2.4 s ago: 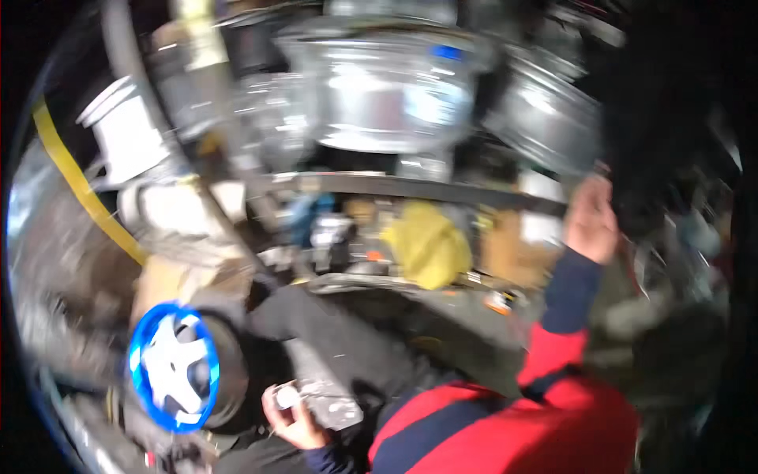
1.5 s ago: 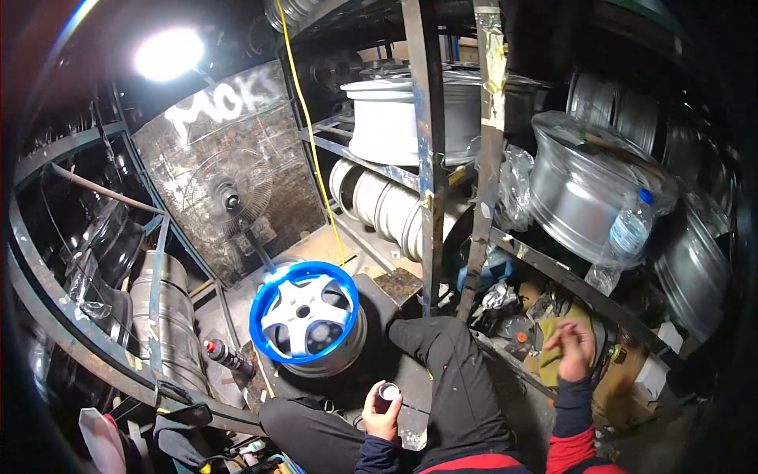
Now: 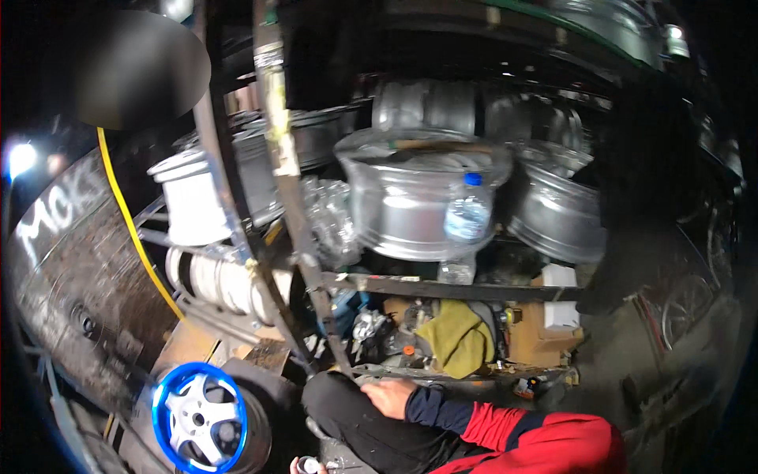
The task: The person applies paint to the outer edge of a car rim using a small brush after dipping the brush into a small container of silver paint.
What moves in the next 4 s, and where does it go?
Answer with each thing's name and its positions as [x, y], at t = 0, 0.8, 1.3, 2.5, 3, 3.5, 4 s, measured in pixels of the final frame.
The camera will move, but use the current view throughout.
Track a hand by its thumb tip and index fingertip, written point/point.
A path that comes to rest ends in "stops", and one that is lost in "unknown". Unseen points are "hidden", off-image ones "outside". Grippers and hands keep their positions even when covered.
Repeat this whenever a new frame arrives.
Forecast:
small cup of silver paint: [308, 466] [309, 472] [286, 448] [283, 448] [282, 459] [284, 461] [295, 461]
thin black paintbrush: [341, 468] [337, 458] [335, 451] [323, 445] [315, 414] [313, 424] [301, 415]
left hand: [323, 466]/[296, 459] [321, 472]/[291, 464] [303, 448]/[271, 439] [294, 448]/[271, 440] [296, 462]/[275, 454] [298, 463]/[278, 455] [307, 462]/[283, 456]
right hand: [367, 394]/[362, 389] [349, 417]/[341, 421] [349, 443]/[348, 445] [319, 451]/[315, 441] [316, 415]/[310, 415] [316, 421]/[309, 421] [304, 411]/[299, 411]

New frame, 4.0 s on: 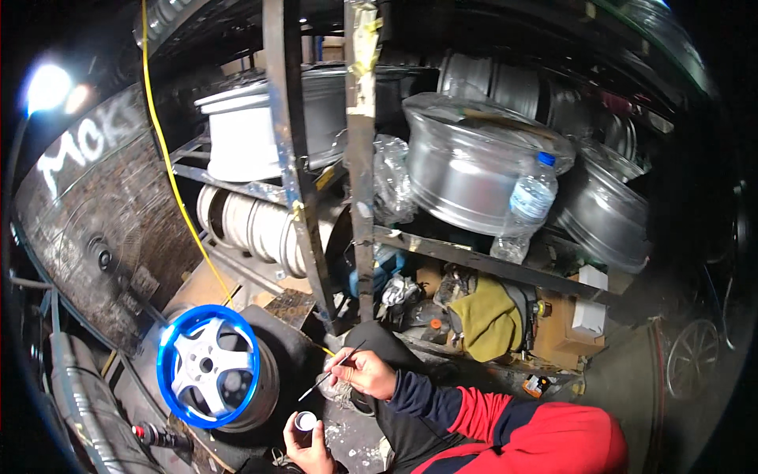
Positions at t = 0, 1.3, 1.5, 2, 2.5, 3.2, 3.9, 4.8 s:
small cup of silver paint: [306, 422] [310, 435] [310, 435] [312, 435] stops
thin black paintbrush: [328, 374] [325, 416] [329, 418] [329, 420] [331, 414] [330, 407] [337, 401] [339, 411]
left hand: [317, 425]/[294, 415] [323, 443]/[294, 428] [323, 443]/[294, 428] [326, 442]/[297, 427] [327, 442]/[299, 426] stops
right hand: [332, 370]/[325, 370] [320, 423]/[313, 421] [322, 426]/[314, 425] [323, 430]/[317, 423] [323, 426]/[318, 419] [323, 414]/[322, 412] [333, 405]/[326, 405] [331, 418]/[327, 416]

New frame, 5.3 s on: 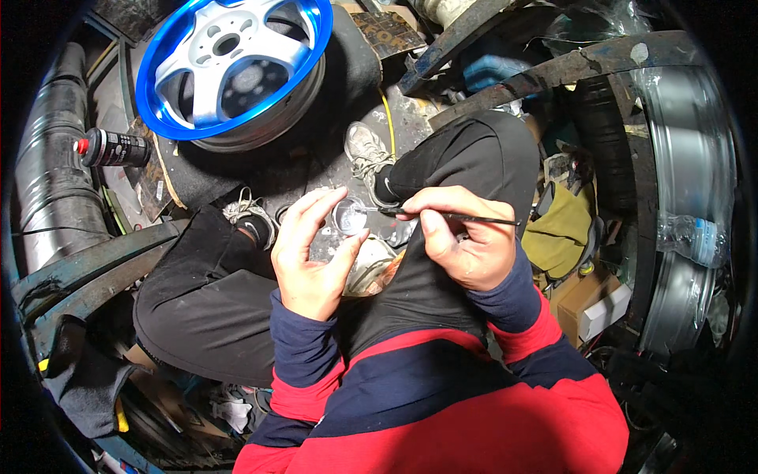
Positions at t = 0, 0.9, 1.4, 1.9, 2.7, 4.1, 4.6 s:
thin black paintbrush: [441, 216] [435, 232] [442, 216] [442, 204] [448, 217] [448, 204] [442, 223]
right hand: [423, 215]/[413, 203] [420, 237]/[410, 218] [416, 230]/[407, 212] [422, 208]/[414, 198] [434, 220]/[420, 205] [433, 200]/[423, 196] [419, 235]/[409, 222]

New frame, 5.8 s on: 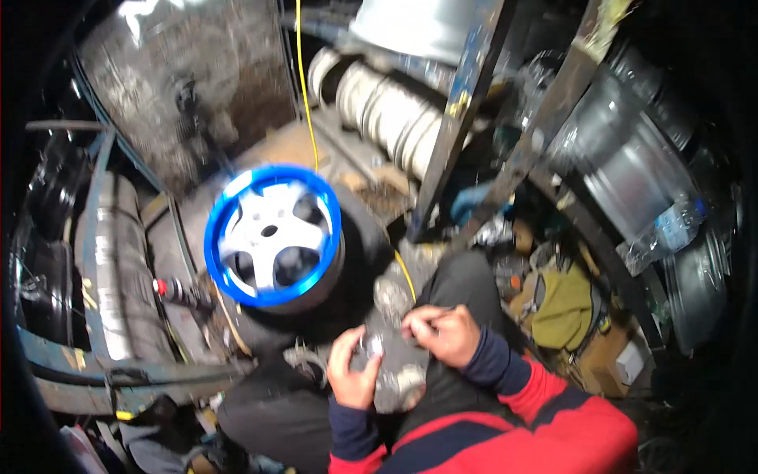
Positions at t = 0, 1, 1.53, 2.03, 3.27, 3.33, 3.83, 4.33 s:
small cup of silver paint: [372, 347] [375, 345] [376, 345] [376, 346] [377, 348] [376, 348] [376, 347] [328, 356]
thin black paintbrush: [420, 325] [429, 323] [429, 317] [430, 318] [435, 326] [434, 326] [437, 314] [510, 279]
left hand: [377, 355]/[362, 332] [384, 355]/[365, 333] [384, 356]/[366, 333] [385, 357]/[366, 334] [385, 361]/[367, 334] [384, 361]/[367, 335] [386, 360]/[365, 333] [350, 362]/[313, 340]
right hand: [415, 325]/[412, 329] [424, 322]/[416, 324] [427, 310]/[417, 322] [431, 310]/[420, 320] [435, 323]/[424, 323] [434, 324]/[423, 324] [448, 302]/[429, 310] [520, 246]/[492, 242]

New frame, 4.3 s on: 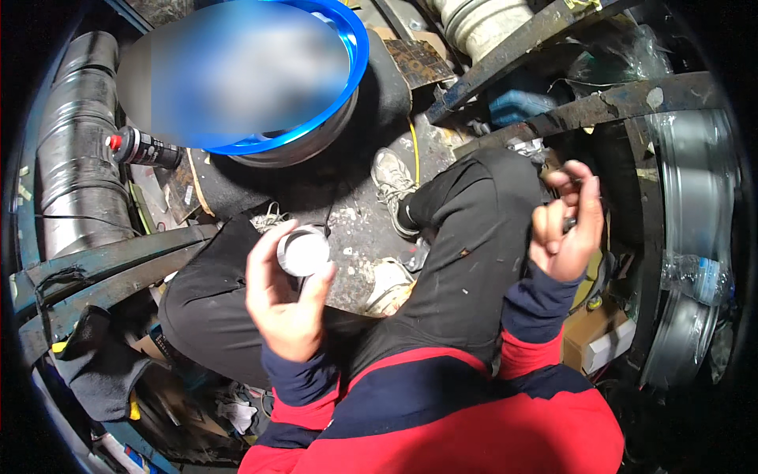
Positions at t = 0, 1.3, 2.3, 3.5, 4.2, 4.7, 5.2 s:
small cup of silver paint: [303, 251] hidden [117, 257] [171, 176] [198, 175] stops
thin black paintbrush: [571, 220] hidden [267, 5] [243, 70] [242, 71] [243, 58] [245, 55]
left hand: [333, 265]/[285, 222] [170, 228]/[145, 220] [150, 270]/[107, 248] [193, 190]/[175, 184] [216, 185]/[197, 181] [218, 191]/[199, 175] [209, 196]/[187, 187]
right hand: [597, 189]/[568, 164] [150, 86]/[153, 85] [241, 4]/[241, 16] [234, 75]/[235, 78] [236, 71]/[235, 81] [249, 45]/[240, 59] [244, 52]/[237, 62]

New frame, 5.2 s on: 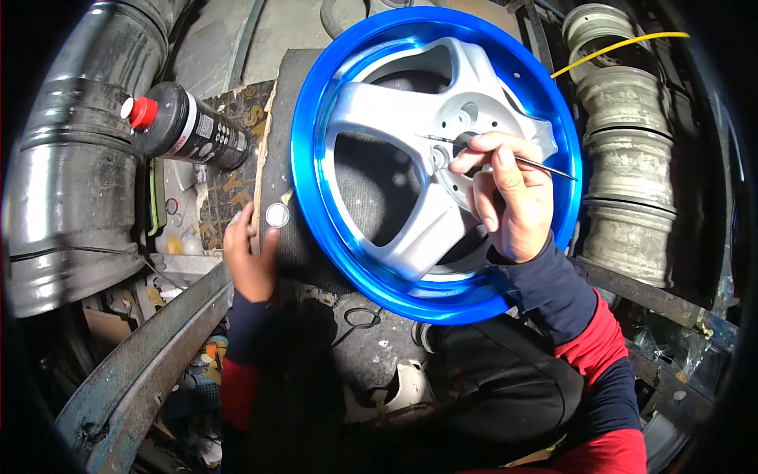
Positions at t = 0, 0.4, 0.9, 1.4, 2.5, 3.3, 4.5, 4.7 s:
thin black paintbrush: [497, 153] [285, 321] [583, 114] [577, 127] [546, 117] [581, 149] [406, 296] [401, 294]
left hand: [273, 234]/[245, 205] [244, 251]/[283, 214] [238, 224]/[246, 200] [243, 226]/[252, 201] [372, 312]/[361, 248] [366, 245]/[343, 207] [361, 261]/[359, 225] [359, 261]/[356, 226]
right hand: [502, 151]/[470, 142] [261, 338]/[224, 310] [588, 118]/[560, 87] [568, 106]/[552, 84] [535, 110]/[533, 87] [577, 128]/[574, 96] [394, 291]/[387, 275] [394, 293]/[385, 272]

